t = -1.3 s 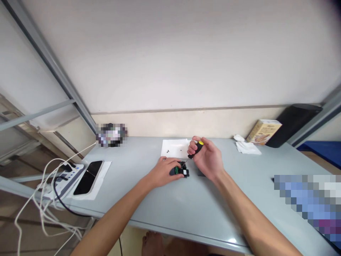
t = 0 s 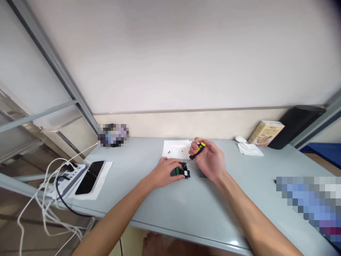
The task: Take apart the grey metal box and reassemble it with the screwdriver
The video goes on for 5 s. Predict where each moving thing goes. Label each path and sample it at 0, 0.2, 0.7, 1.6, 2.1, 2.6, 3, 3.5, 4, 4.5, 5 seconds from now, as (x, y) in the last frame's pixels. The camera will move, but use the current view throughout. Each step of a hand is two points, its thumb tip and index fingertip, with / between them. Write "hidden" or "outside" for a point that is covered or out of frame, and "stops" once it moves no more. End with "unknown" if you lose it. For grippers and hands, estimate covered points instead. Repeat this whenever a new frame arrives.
right hand: (203, 138)/(200, 143) (199, 140)/(197, 144) (196, 142)/(201, 148) (198, 139)/(201, 147) (198, 140)/(197, 144) (198, 140)/(202, 148) (200, 139)/(198, 143) (200, 139)/(201, 148) (199, 140)/(197, 144) (199, 138)/(201, 148) (198, 140)/(198, 145)

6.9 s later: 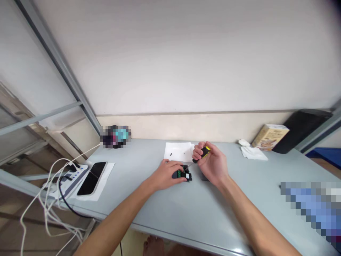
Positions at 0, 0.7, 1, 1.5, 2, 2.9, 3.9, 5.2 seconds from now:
black and yellow screwdriver: (199, 157) (199, 158) (196, 156) (198, 153) (199, 148) (203, 149) (197, 152) (192, 154)
left hand: (186, 180)/(183, 175) (186, 180)/(183, 175) (186, 180)/(183, 175) (187, 180)/(184, 175) (187, 180)/(187, 175) (182, 169)/(182, 171) (179, 164)/(179, 169) (170, 159)/(172, 165)
right hand: (204, 142)/(204, 148) (203, 143)/(204, 149) (203, 142)/(199, 145) (202, 141)/(199, 146) (206, 141)/(202, 143) (218, 138)/(208, 144) (208, 139)/(201, 147) (198, 144)/(195, 148)

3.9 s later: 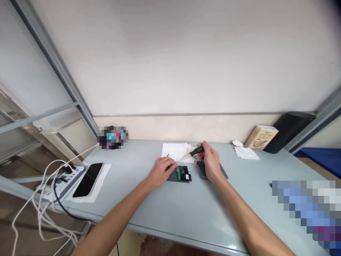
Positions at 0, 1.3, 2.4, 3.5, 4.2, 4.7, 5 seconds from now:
black and yellow screwdriver: (194, 152) (189, 154) (179, 156) (182, 152) (179, 152) stops
left hand: (177, 165)/(176, 169) (167, 159)/(170, 166) (172, 164)/(171, 169) stops
right hand: (204, 140)/(197, 147) (194, 144)/(192, 149) (180, 152)/(176, 147) (186, 141)/(184, 144) (182, 143)/(181, 145) (183, 143)/(182, 145) (181, 146)/(178, 145)

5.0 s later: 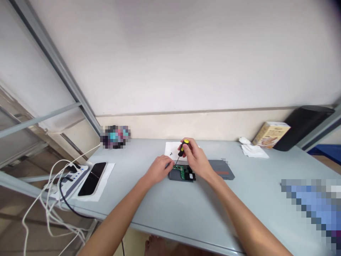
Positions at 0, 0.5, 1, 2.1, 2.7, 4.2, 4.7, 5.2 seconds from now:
right hand: (184, 144)/(181, 144) (176, 148)/(179, 147) (181, 143)/(183, 146) (188, 140)/(184, 146) (185, 142)/(191, 148) (193, 138)/(183, 143) (183, 143)/(183, 151) (192, 139)/(182, 144)

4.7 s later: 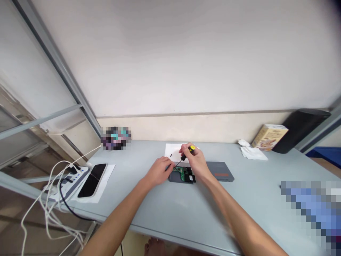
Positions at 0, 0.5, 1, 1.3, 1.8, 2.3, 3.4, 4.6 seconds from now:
right hand: (183, 145)/(184, 153) (192, 141)/(183, 146) (188, 143)/(180, 147) (187, 143)/(180, 149) (187, 144)/(180, 149) (186, 144)/(180, 149) (185, 144)/(182, 151) (186, 144)/(190, 151)

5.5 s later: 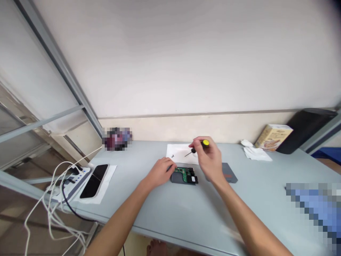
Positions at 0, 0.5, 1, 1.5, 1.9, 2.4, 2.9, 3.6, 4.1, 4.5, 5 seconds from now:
black and yellow screwdriver: (196, 149) (226, 178) (225, 174) (211, 183) (203, 183) (201, 183) (200, 181) (201, 177) (200, 180) (201, 179) (210, 172)
grey metal box lid: (226, 173) (215, 172) (207, 171) (197, 178) (193, 177) (190, 176) (189, 176) (190, 175) (190, 177) (190, 176) (197, 172)
left hand: (176, 165)/(177, 171) (179, 188)/(182, 166) (178, 188)/(182, 168) (183, 191)/(184, 168) (184, 192)/(184, 167) (186, 192)/(186, 168) (186, 193)/(187, 169) (186, 192)/(187, 168) stops
right hand: (196, 142)/(195, 144) (215, 184)/(208, 171) (208, 174)/(204, 168) (198, 185)/(192, 177) (193, 186)/(187, 177) (190, 184)/(186, 177) (190, 184)/(186, 179) (190, 182)/(188, 177) (191, 185)/(188, 179) (191, 185)/(188, 176) (198, 179)/(196, 174)

